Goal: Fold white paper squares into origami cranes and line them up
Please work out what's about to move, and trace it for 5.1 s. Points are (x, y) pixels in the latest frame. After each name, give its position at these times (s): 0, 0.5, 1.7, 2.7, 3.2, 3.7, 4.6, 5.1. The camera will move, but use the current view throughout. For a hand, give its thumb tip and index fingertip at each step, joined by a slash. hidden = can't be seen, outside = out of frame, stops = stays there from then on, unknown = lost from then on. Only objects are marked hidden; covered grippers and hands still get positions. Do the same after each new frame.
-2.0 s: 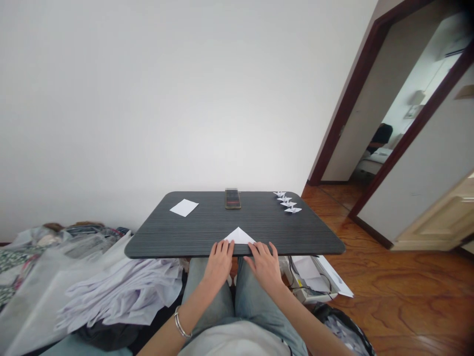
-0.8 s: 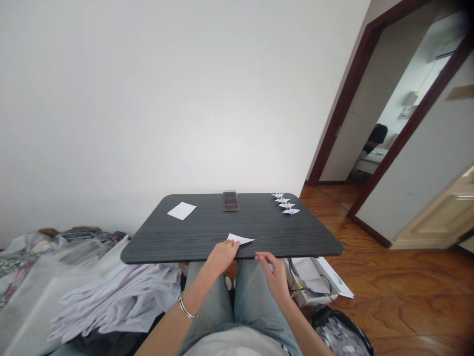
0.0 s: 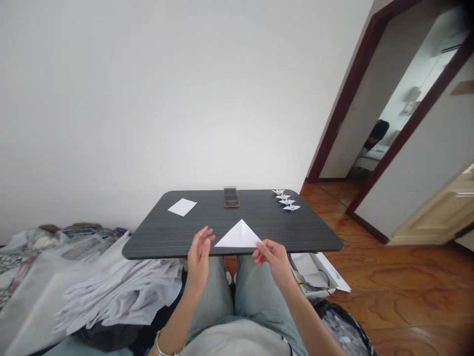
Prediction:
white paper square: (240, 236) (231, 242) (223, 245) (234, 238) (231, 239) (228, 242) (232, 241) (241, 249)
left hand: (207, 240)/(208, 228) (243, 251)/(238, 246) (242, 253)/(239, 252) (207, 244)/(201, 234) (236, 252)/(236, 245) (236, 251)/(235, 254) (214, 247)/(215, 248) (225, 250)/(225, 254)
right hand: (256, 242)/(256, 254) (246, 248)/(250, 260) (244, 250)/(247, 262) (254, 246)/(256, 256) (250, 248)/(251, 258) (247, 250)/(251, 261) (251, 250)/(251, 256) (239, 258)/(240, 263)

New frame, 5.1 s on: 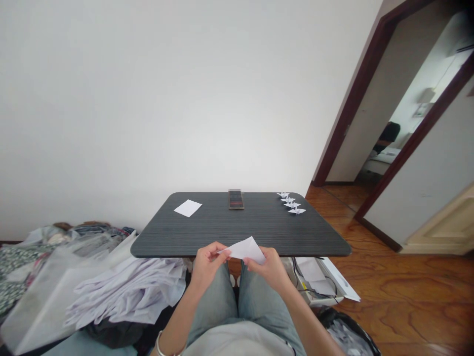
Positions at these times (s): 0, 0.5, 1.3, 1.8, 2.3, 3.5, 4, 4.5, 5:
white paper square: (247, 250) (237, 244) (238, 246) (239, 245) (242, 248) (247, 252) (243, 251) (244, 254) (245, 257)
left hand: (231, 251)/(231, 255) (223, 246)/(222, 242) (222, 246)/(221, 240) (222, 244)/(222, 239) (213, 241)/(220, 253) (229, 253)/(228, 248) (235, 259)/(234, 246) (235, 264)/(234, 246) (232, 259)/(238, 254)
right hand: (245, 260)/(246, 264) (256, 256)/(259, 262) (254, 247)/(251, 256) (253, 247)/(251, 256) (252, 249)/(255, 257) (255, 250)/(252, 246) (256, 252)/(253, 251) (249, 264)/(248, 253) (251, 263)/(253, 259)

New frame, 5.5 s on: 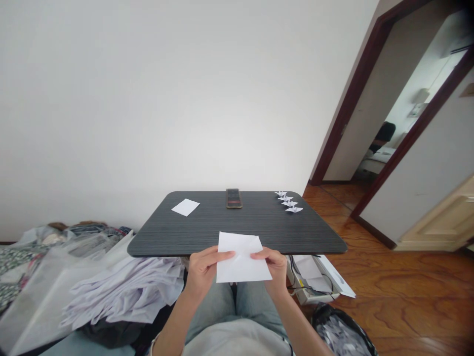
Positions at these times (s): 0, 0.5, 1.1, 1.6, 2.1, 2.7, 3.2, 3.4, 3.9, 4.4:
white paper square: (241, 257) (242, 257) (241, 259) (240, 254) (240, 250) (239, 244) stops
left hand: (224, 256)/(235, 254) (224, 258)/(235, 255) (233, 266)/(242, 260) (232, 263)/(234, 262) (235, 260)/(230, 266) (238, 250)/(236, 245) (241, 250)/(237, 242) (240, 249)/(238, 242) (238, 248)/(236, 244) (238, 250)/(235, 239)
right hand: (250, 259)/(252, 259) (250, 258)/(252, 259) (245, 263)/(249, 266) (247, 261)/(250, 262) (248, 258)/(251, 263) (247, 247)/(245, 252) (247, 247)/(248, 252) (247, 247)/(248, 252) (248, 249)/(246, 251) (248, 249)/(249, 253)

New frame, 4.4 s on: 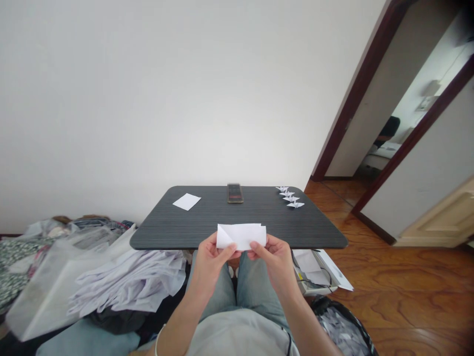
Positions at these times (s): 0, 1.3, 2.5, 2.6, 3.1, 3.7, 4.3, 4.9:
left hand: (240, 243)/(237, 233) (242, 244)/(237, 233) (244, 245)/(236, 234) (244, 245)/(236, 235) (242, 244)/(227, 219) (235, 238)/(224, 223) (236, 238)/(224, 223) (235, 236)/(234, 235)

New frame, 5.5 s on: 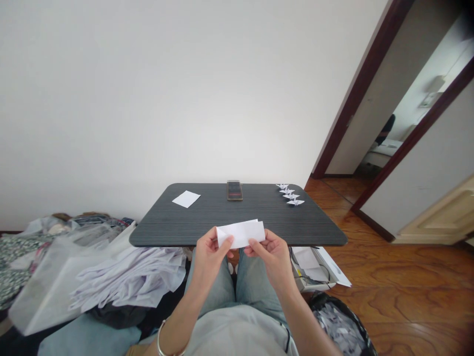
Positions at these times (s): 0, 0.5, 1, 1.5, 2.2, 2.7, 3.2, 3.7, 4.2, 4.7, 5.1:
white paper square: (240, 233) (241, 234) (238, 234) (238, 234) (239, 236) (238, 238) (238, 238) (238, 239) (239, 243) stops
right hand: (248, 238)/(250, 239) (245, 243)/(248, 234) (243, 244)/(247, 234) (242, 244)/(247, 237) (254, 233)/(255, 231) (254, 233)/(253, 236) (255, 233)/(256, 243) (254, 234)/(254, 244) (255, 233)/(256, 239) (254, 235)/(254, 242) (258, 234)/(257, 239)

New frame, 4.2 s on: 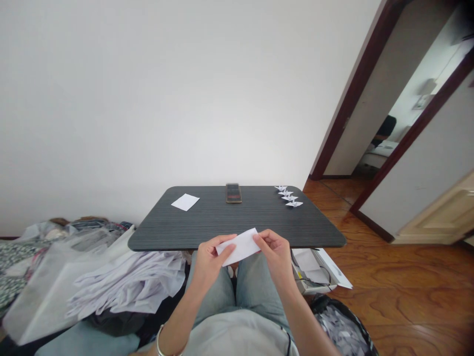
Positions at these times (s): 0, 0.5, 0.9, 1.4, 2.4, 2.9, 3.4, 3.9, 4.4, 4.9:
right hand: (254, 236)/(255, 242) (253, 238)/(253, 245) (256, 236)/(256, 241) (240, 254)/(241, 257) (243, 255)/(243, 259) (241, 256)/(243, 259) (248, 252)/(249, 256) (248, 250)/(253, 256) (256, 242)/(256, 249) (251, 246)/(253, 256)

